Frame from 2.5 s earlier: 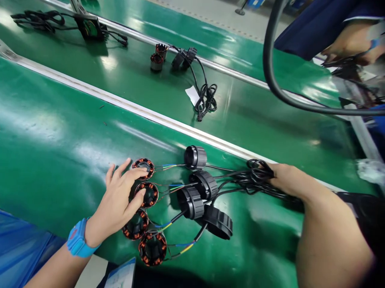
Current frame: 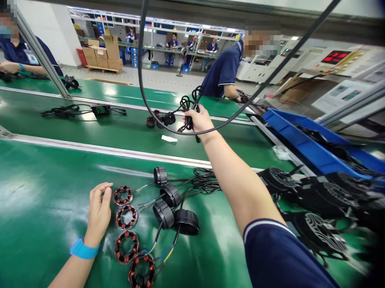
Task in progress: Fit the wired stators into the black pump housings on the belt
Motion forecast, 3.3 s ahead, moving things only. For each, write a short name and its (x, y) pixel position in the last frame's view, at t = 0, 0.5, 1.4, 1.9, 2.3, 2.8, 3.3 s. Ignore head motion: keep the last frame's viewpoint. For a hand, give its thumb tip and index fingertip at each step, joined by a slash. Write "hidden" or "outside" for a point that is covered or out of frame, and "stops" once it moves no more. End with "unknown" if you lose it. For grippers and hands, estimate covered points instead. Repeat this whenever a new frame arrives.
pair of copper-wound stators with caps and cords: (153, 119) (185, 133) (128, 150) (122, 170) (123, 174) (129, 197) hidden
left hand: (109, 191)/(111, 186) (158, 146)/(159, 130) (124, 166)/(125, 148) (128, 181)/(123, 168) (102, 157)/(115, 153) (127, 82)/(129, 86) (149, 185)/(159, 212)
right hand: (185, 114)/(190, 110) (226, 177)/(233, 172) (222, 166)/(226, 152) (202, 166)/(198, 156) (209, 193)/(202, 159) (207, 149)/(188, 132) unknown

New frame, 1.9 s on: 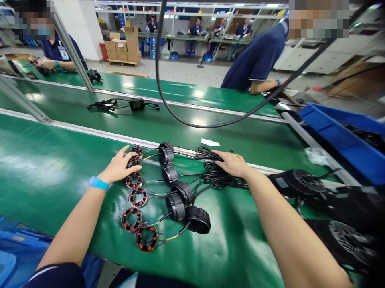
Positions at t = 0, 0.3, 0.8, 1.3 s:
pair of copper-wound stators with caps and cords: (135, 157) (135, 160) (140, 173) hidden
left hand: (140, 167)/(136, 155) (118, 143)/(129, 142) (143, 72)/(144, 76) (156, 149)/(163, 176)
right hand: (213, 160)/(210, 151) (218, 187)/(214, 153) (214, 134)/(198, 121) unknown

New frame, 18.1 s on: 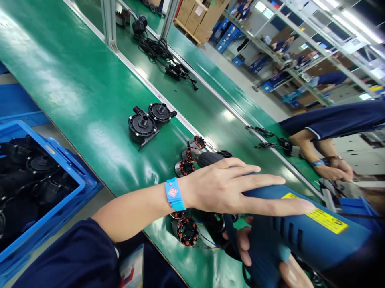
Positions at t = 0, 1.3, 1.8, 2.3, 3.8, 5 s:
wired copper-wound stator: (187, 231) (187, 231) (187, 231) (181, 233) outside outside
black ribbed end cap with cord: hidden (273, 273) (273, 273) hidden hidden outside
black pump housing: (142, 128) (142, 128) (142, 128) (142, 128) (159, 216) (221, 263)
left hand: (255, 199)/(289, 206) (229, 183)/(258, 184) (238, 216)/(254, 228) (184, 254)/(188, 258) (189, 279)/(178, 207) outside/(249, 247)

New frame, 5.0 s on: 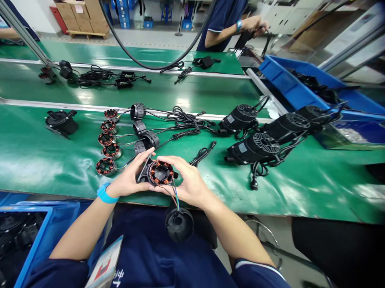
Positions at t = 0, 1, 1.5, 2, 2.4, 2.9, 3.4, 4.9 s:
wired copper-wound stator: (161, 173) (164, 177) (159, 173) (161, 167) (157, 170) (148, 160) (149, 173) hidden
black ribbed end cap with cord: (179, 224) (161, 211) (159, 207) (152, 198) (159, 208) (154, 203) (187, 183) (154, 176)
black pump housing: (152, 173) (154, 176) (155, 172) (156, 168) (156, 172) (146, 159) (147, 174) (145, 180)
right hand: (155, 191)/(159, 160) (154, 196)/(166, 157) (153, 189)/(164, 157) (153, 181)/(163, 153) (153, 181)/(161, 154) (158, 230)/(144, 230) (167, 193)/(187, 152) (155, 191)/(153, 171)

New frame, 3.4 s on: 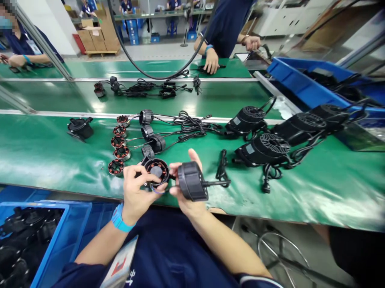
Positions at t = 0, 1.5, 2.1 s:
black ribbed end cap with cord: (192, 181) (160, 174) (168, 176)
left hand: (163, 181)/(157, 180) (167, 192)/(145, 161) (178, 192)/(150, 154)
right hand: (173, 188)/(192, 152) (162, 189)/(160, 169) (169, 189)/(164, 161)

